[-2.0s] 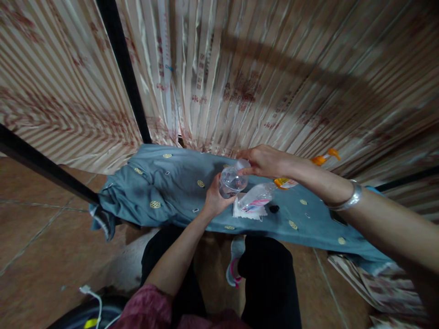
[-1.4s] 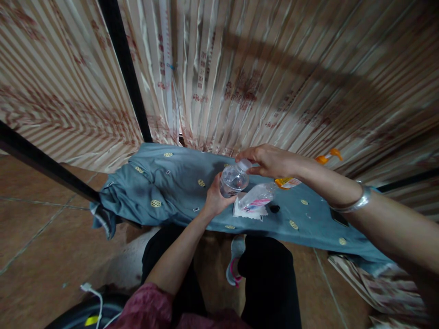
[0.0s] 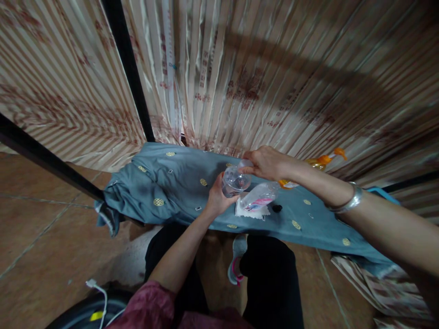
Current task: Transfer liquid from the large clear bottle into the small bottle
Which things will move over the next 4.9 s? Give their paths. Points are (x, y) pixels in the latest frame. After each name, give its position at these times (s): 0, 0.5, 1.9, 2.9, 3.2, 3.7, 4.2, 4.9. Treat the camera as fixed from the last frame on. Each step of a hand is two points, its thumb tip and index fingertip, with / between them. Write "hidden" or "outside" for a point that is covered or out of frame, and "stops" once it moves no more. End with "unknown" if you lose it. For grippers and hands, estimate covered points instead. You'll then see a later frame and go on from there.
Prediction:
large clear plastic bottle: (236, 180) (226, 174) (209, 163) (213, 167) stops
white bottle cap: (246, 164) (234, 158) (213, 144) (218, 145) stops
small black cap: (277, 208) (277, 208) (284, 206) (273, 183) stops
left hand: (238, 196)/(227, 174) (231, 188)/(218, 167) (218, 176)/(197, 157) (267, 205)/(258, 177) (266, 203)/(261, 182) stops
right hand: (239, 170)/(246, 166) (240, 166)/(247, 156) (274, 203)/(276, 198) (276, 187)/(266, 183) (271, 186)/(274, 185) (270, 186)/(275, 184) (273, 190)/(266, 181) (270, 189)/(272, 185)

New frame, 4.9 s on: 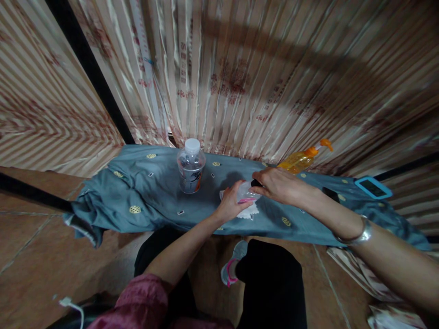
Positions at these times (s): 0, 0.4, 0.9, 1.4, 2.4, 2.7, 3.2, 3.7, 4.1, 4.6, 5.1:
small clear bottle with pink label: (247, 192) (247, 192) (247, 193) (247, 192) (247, 193) (247, 193) (245, 193) (245, 191) (241, 192) (237, 190) (238, 191)
small black cap: (256, 183) (256, 183) (256, 184) (255, 183) (256, 184) (255, 183) (255, 183) (255, 180) (252, 178) (245, 174) (247, 177)
white tissue: (247, 211) (247, 211) (247, 211) (247, 211) (247, 211) (247, 211) (247, 211) (247, 211) (247, 211) (258, 202) (276, 189)
left hand: (253, 203)/(248, 182) (252, 203)/(247, 182) (254, 203)/(248, 182) (253, 203)/(247, 182) (253, 204)/(247, 182) (252, 203)/(247, 183) (253, 203)/(246, 183) (251, 202)/(246, 182) (250, 200)/(244, 181) (249, 196)/(239, 180) (248, 198)/(240, 182)
right hand: (253, 189)/(256, 184) (253, 188)/(256, 184) (253, 189)/(253, 183) (250, 187)/(257, 183) (251, 188)/(257, 183) (250, 187)/(258, 185) (248, 184)/(257, 185) (249, 199)/(253, 192) (240, 203)/(243, 197) (250, 191)/(252, 189) (270, 180)/(268, 177)

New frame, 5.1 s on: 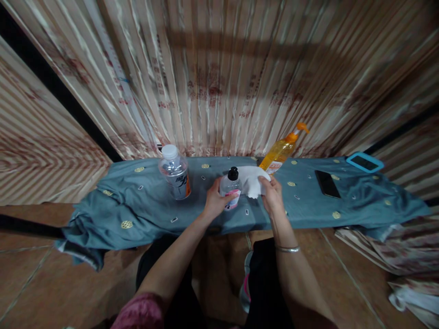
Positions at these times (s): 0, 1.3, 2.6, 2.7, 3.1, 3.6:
small black cap: (233, 174) (242, 178) stops
white tissue: (252, 180) (242, 182) (231, 193) stops
left hand: (237, 195)/(228, 180) (235, 200)/(233, 182) (236, 188)/(236, 184) unknown
right hand: (256, 173)/(255, 170) (237, 187)/(238, 182) (234, 195)/(246, 181) (232, 183)/(241, 175) (231, 188)/(241, 178) (235, 186)/(241, 176)

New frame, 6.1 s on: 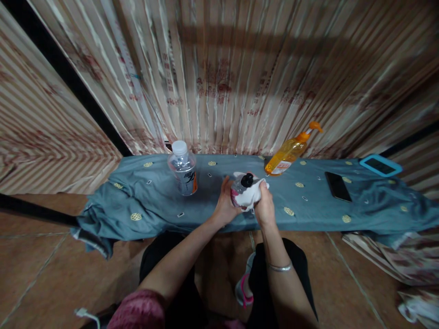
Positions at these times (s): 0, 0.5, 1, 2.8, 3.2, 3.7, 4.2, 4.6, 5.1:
small clear bottle with pink label: (239, 190) (238, 191) (239, 191) (232, 184) (239, 184) (270, 184) (282, 180) (285, 176) (287, 174)
small black cap: (247, 180) (247, 179) (244, 180) (236, 169) (243, 168) (283, 167) (299, 162) (301, 159) (303, 157)
white tissue: (250, 195) (243, 203) (253, 192) hidden (255, 204) stops
left hand: (248, 209)/(237, 183) (249, 205)/(239, 184) (246, 208)/(236, 184) (240, 196)/(228, 173) (244, 196)/(233, 173) (257, 199)/(244, 170) (249, 200)/(239, 174) (242, 201)/(233, 176) (230, 201)/(224, 178)
right hand: (256, 180)/(245, 178) (243, 188)/(242, 175) (244, 171)/(239, 172) unknown

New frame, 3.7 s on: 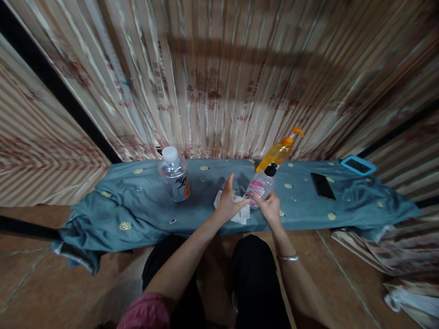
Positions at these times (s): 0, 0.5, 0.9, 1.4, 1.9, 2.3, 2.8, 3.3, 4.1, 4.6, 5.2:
large clear plastic bottle: (175, 178) (175, 178) (175, 178) (175, 178) (175, 178) (175, 178) (175, 175) (183, 178) (187, 181) stops
white bottle cap: (169, 154) (169, 154) (169, 154) (169, 154) (169, 154) (169, 154) (175, 155) (183, 159) (191, 163) (193, 165) (196, 164)
small clear bottle with pink label: (260, 186) (271, 183) (274, 178) stops
small black cap: (271, 170) (285, 165) (287, 162) stops
white tissue: (239, 212) (239, 212) (239, 212) (239, 212) (239, 212) (239, 212) (206, 214) (99, 176) (114, 182) (129, 179) (129, 179)
left hand: (249, 202)/(235, 174) (241, 203)/(231, 178) (234, 204)/(225, 180) (223, 205)/(216, 182) (210, 201)/(209, 193) (160, 181)/(153, 177) (189, 188)/(159, 167) (191, 191)/(176, 175) (194, 195)/(178, 173) (197, 197)/(183, 175) unknown
right hand: (255, 190)/(258, 188) (269, 181)/(270, 179) (273, 178)/(274, 178) (272, 182)/(276, 180) (268, 181)/(273, 179) (249, 196)/(254, 190) (231, 203)/(233, 198) (213, 173)/(216, 172) (191, 170)/(193, 167) (193, 161)/(192, 162) (181, 170)/(192, 156)

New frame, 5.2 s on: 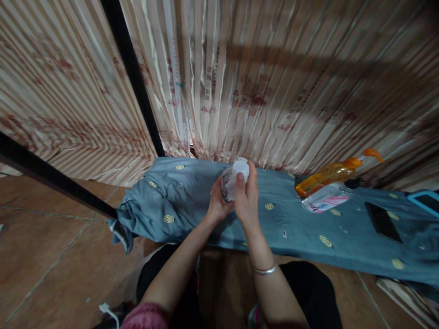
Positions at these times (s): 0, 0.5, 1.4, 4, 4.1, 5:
large clear plastic bottle: (234, 184) (234, 183) (234, 182) hidden (234, 182) (222, 177)
white bottle cap: (242, 168) (245, 167) (238, 166) hidden (242, 165) (219, 151)
white tissue: (235, 183) (247, 182) (249, 189) (256, 180) (253, 179) hidden
right hand: (240, 174)/(246, 161) (235, 183)/(253, 166) (251, 176)/(244, 174) (244, 189)/(252, 171) (241, 189)/(251, 171) unknown

